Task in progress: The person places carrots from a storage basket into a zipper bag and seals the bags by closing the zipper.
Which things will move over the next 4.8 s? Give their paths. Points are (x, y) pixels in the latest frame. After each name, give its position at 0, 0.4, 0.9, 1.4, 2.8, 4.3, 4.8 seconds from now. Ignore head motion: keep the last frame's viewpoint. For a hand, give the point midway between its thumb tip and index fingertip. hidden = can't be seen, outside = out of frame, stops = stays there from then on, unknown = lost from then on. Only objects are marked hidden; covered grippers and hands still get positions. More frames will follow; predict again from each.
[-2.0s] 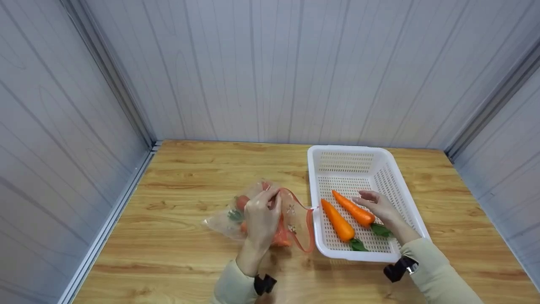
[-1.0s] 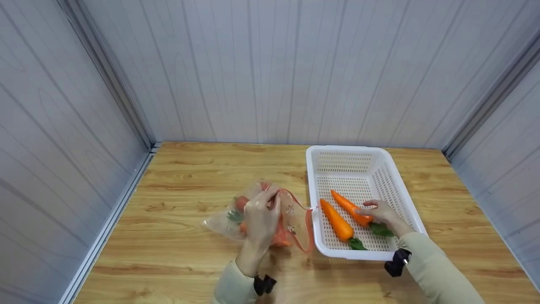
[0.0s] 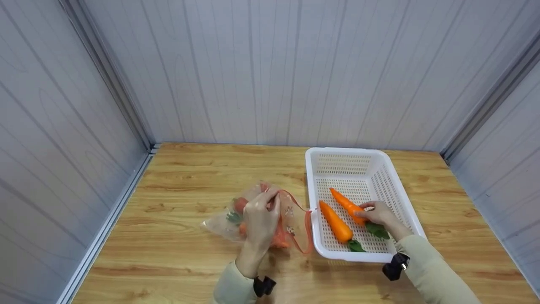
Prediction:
orange carrot with green leaves: (352, 210) (345, 206) (343, 205) (337, 217) (292, 223) (243, 232) (243, 232)
right hand: (354, 210) (347, 206) (347, 206) (341, 219) (293, 220) (282, 214) (311, 217)

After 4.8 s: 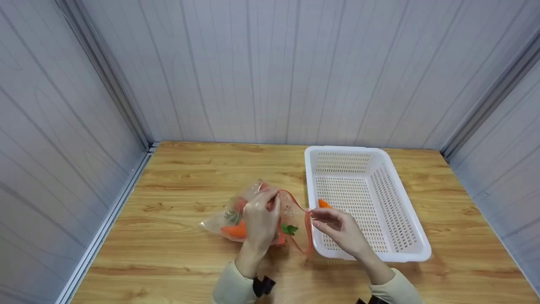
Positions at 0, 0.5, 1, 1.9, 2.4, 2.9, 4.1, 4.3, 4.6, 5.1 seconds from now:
orange carrot with green leaves: (325, 205) (325, 205) (325, 205) (335, 222) (335, 221) (336, 221) (336, 219) (329, 227) (313, 231) (298, 224)
right hand: (310, 216) (333, 215) (334, 216) (337, 226) (338, 230) (338, 225) (345, 228) (341, 235) (327, 242) (308, 232)

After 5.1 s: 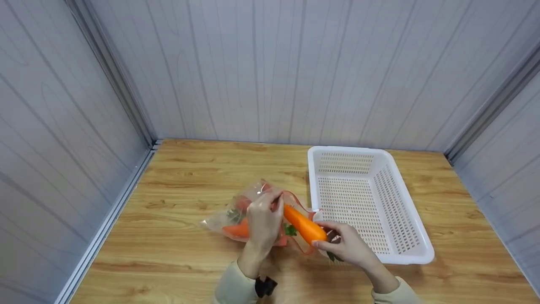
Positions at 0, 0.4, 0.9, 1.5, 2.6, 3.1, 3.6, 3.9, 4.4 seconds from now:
orange carrot with green leaves: (305, 226) (293, 217) (286, 211) (265, 191) (283, 210) (292, 214) (285, 210) (285, 217) hidden
clear zipper bag with red trim: (263, 218) (263, 217) (263, 218) (262, 217) (277, 222) (286, 224) (284, 224) (283, 219) hidden
left hand: (281, 192) (282, 192) (282, 191) (281, 191) (276, 177) (279, 175) (276, 171) (270, 168) unknown
right hand: (310, 232) (296, 222) (285, 215) (282, 204) (316, 212) (323, 205) (319, 210) (323, 204) unknown

